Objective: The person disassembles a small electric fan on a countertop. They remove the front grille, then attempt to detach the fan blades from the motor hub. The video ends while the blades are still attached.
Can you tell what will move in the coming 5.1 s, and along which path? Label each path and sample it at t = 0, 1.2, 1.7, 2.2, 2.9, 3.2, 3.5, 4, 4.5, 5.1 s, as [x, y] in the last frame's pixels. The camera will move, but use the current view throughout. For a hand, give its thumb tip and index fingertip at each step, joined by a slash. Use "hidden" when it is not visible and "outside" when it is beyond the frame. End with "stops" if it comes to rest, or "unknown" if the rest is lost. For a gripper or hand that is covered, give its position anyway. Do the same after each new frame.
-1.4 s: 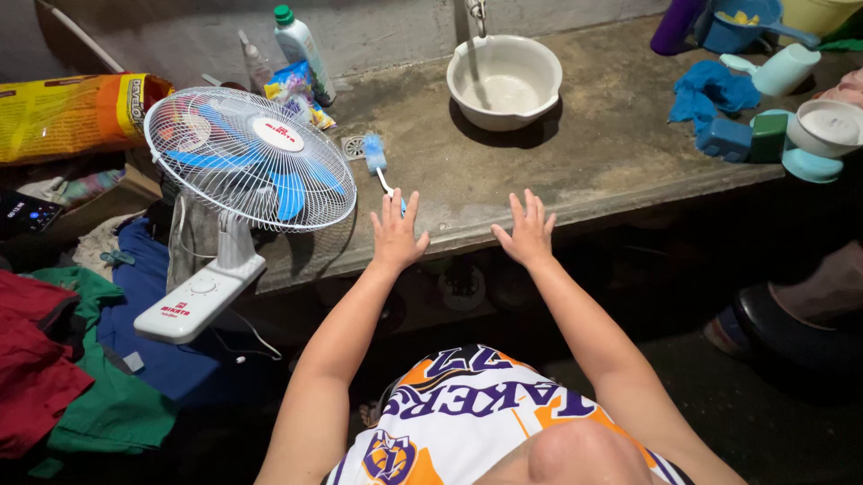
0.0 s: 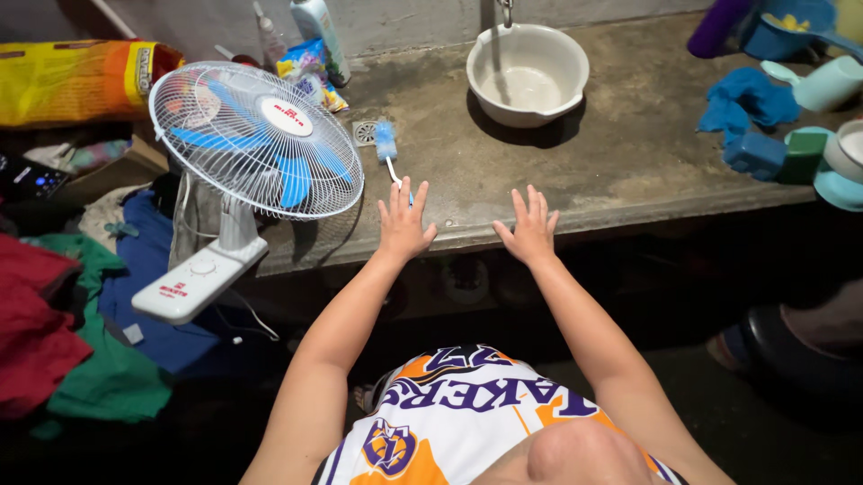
white electric fan with blue blades: [254, 156] [254, 156] [254, 156] [254, 156] [254, 156] [254, 156] [254, 156] [254, 156] [254, 156] [251, 66]
left hand: [433, 228]/[424, 182] [400, 201]/[378, 158] [381, 181]/[362, 137] [341, 179]/[324, 133] [317, 167]/[295, 123] [323, 145]/[298, 103] [321, 124]/[291, 86] [293, 106]/[259, 73] [267, 100]/[228, 71] [206, 83]/[170, 88]
right hand: [496, 226]/[515, 191] [448, 194]/[461, 154] [418, 183]/[433, 147] [371, 176]/[384, 143] [354, 164]/[363, 131] [353, 149]/[359, 116] [352, 138]/[352, 105] [347, 141]/[342, 110] [350, 147]/[347, 118] [340, 112]/[348, 101]

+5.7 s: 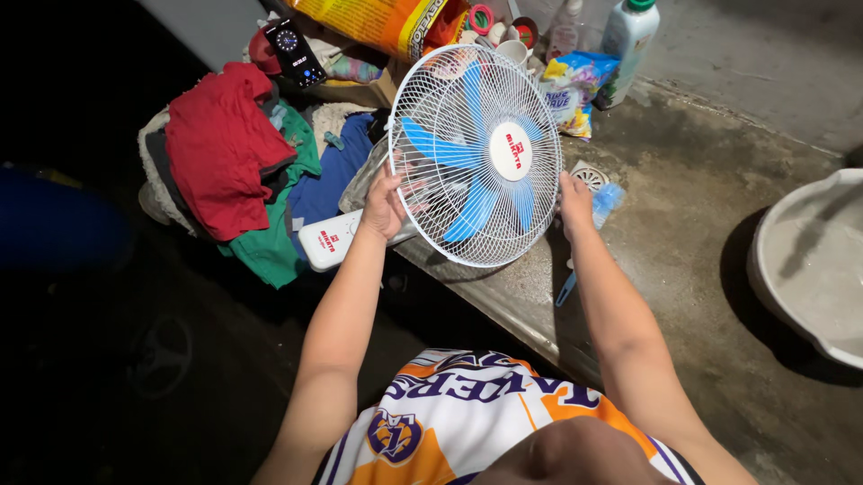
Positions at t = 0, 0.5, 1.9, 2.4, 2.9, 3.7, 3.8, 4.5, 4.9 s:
white electric fan with blue blades: [468, 160] [468, 164] [475, 189] [478, 191] [478, 192] [480, 195] [479, 196] [483, 202] [486, 205]
left hand: [395, 179]/[401, 151] [395, 193]/[399, 152] [364, 199]/[396, 158] [371, 196]/[404, 157] [376, 192]/[404, 156] [420, 188]/[401, 142] [424, 193]/[399, 142] [428, 212]/[393, 151] [429, 214]/[393, 152]
right hand: [564, 173]/[557, 177] [560, 173]/[552, 183] [546, 256]/[551, 264] [541, 264]/[547, 270] [542, 266]/[545, 271] [553, 243]/[566, 236] [549, 233]/[562, 224] [478, 146]/[486, 121] [446, 150]/[448, 123]

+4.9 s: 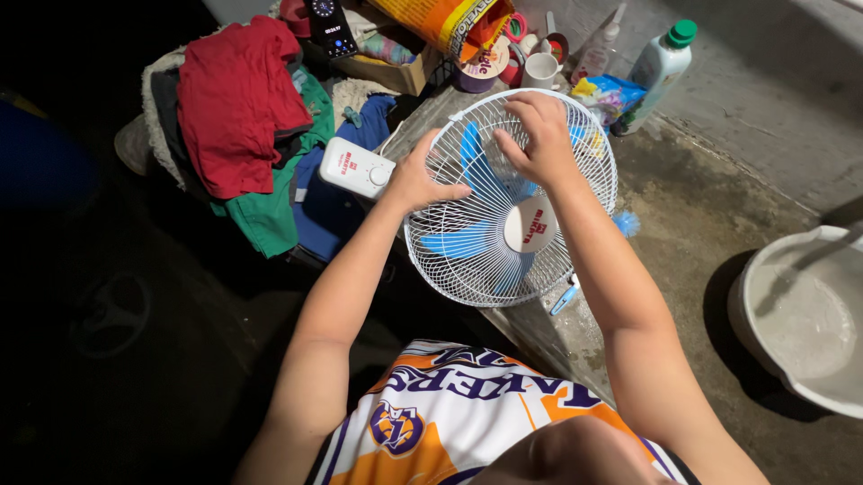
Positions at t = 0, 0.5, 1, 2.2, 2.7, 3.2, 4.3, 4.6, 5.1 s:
right hand: [498, 134]/[508, 109] [481, 129]/[489, 101] [468, 131]/[472, 104] [456, 125]/[466, 113] [458, 129]/[452, 119] stops

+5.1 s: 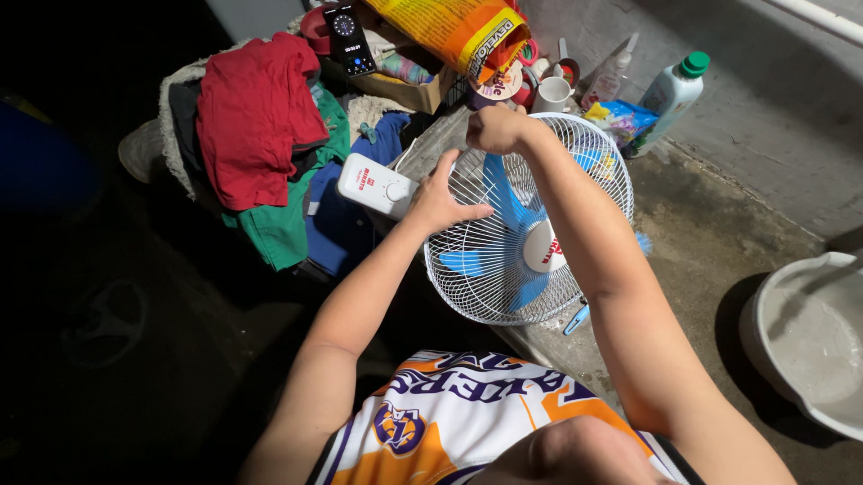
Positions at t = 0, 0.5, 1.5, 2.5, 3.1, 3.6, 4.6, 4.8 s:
right hand: [472, 145]/[475, 139] [473, 147]/[474, 141] [462, 153]/[477, 136] [465, 147]/[477, 129] [465, 126]/[480, 117] [460, 128]/[475, 111] [492, 138]/[493, 129] [495, 139]/[498, 131]

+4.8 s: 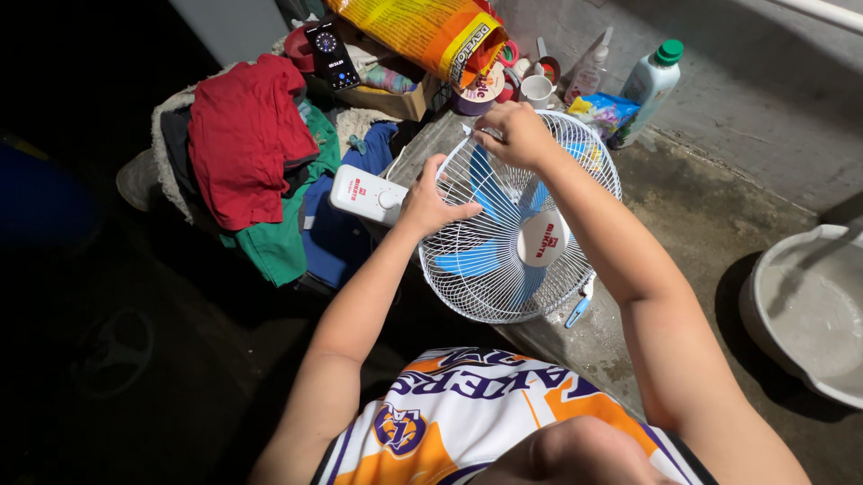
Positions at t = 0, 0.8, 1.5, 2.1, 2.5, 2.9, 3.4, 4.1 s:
white electric fan with blue blades: [512, 220] [514, 221] [512, 220] [520, 218] [521, 214] [519, 209] [516, 209] [536, 203]
left hand: [476, 211]/[443, 157] [476, 209]/[444, 155] [478, 210]/[445, 155] [481, 211]/[448, 153] [471, 226]/[435, 180] [461, 248]/[434, 210] [455, 250]/[430, 210] [444, 240]/[434, 203]
right hand: [478, 139]/[480, 131] [493, 143]/[501, 119] [535, 146]/[550, 106] [584, 176]/[614, 142] [617, 196]/[630, 186] [619, 207]/[611, 207] [617, 210]/[610, 202] [648, 222]/[659, 192]

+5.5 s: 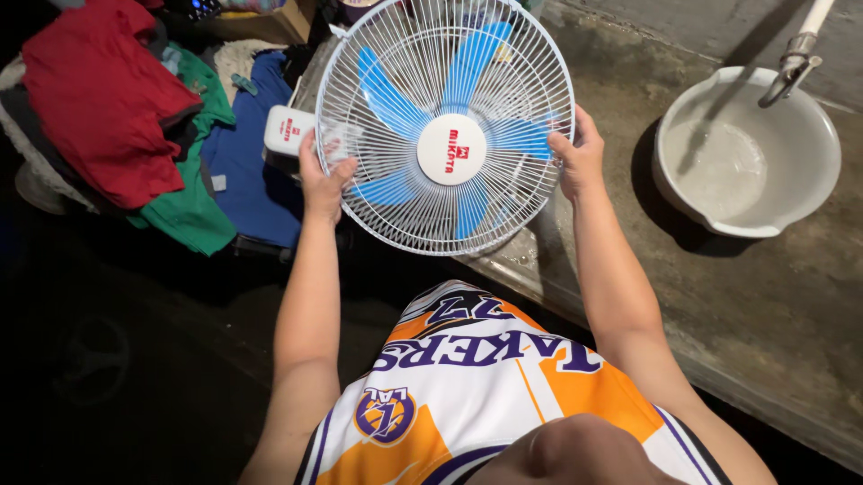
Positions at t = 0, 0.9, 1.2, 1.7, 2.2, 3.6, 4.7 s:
white electric fan with blue blades: [445, 131] [445, 131] [446, 136] [449, 147] [436, 146] [435, 137] [457, 147]
white plastic basin: [746, 152] [746, 152] [746, 152] [746, 152] [749, 176] outside [823, 214]
left hand: [352, 162]/[317, 128] [335, 83]/[356, 91] [355, 41]/[370, 65] [357, 47]/[371, 75] [331, 52]/[353, 77] [328, 53]/[350, 75] [363, 54]/[371, 83]
right hand: [550, 136]/[564, 104] [552, 144]/[562, 110] [552, 151]/[566, 112] [579, 153]/[576, 135] [702, 196]/[672, 197] [817, 269]/[773, 265] [571, 46]/[566, 45]

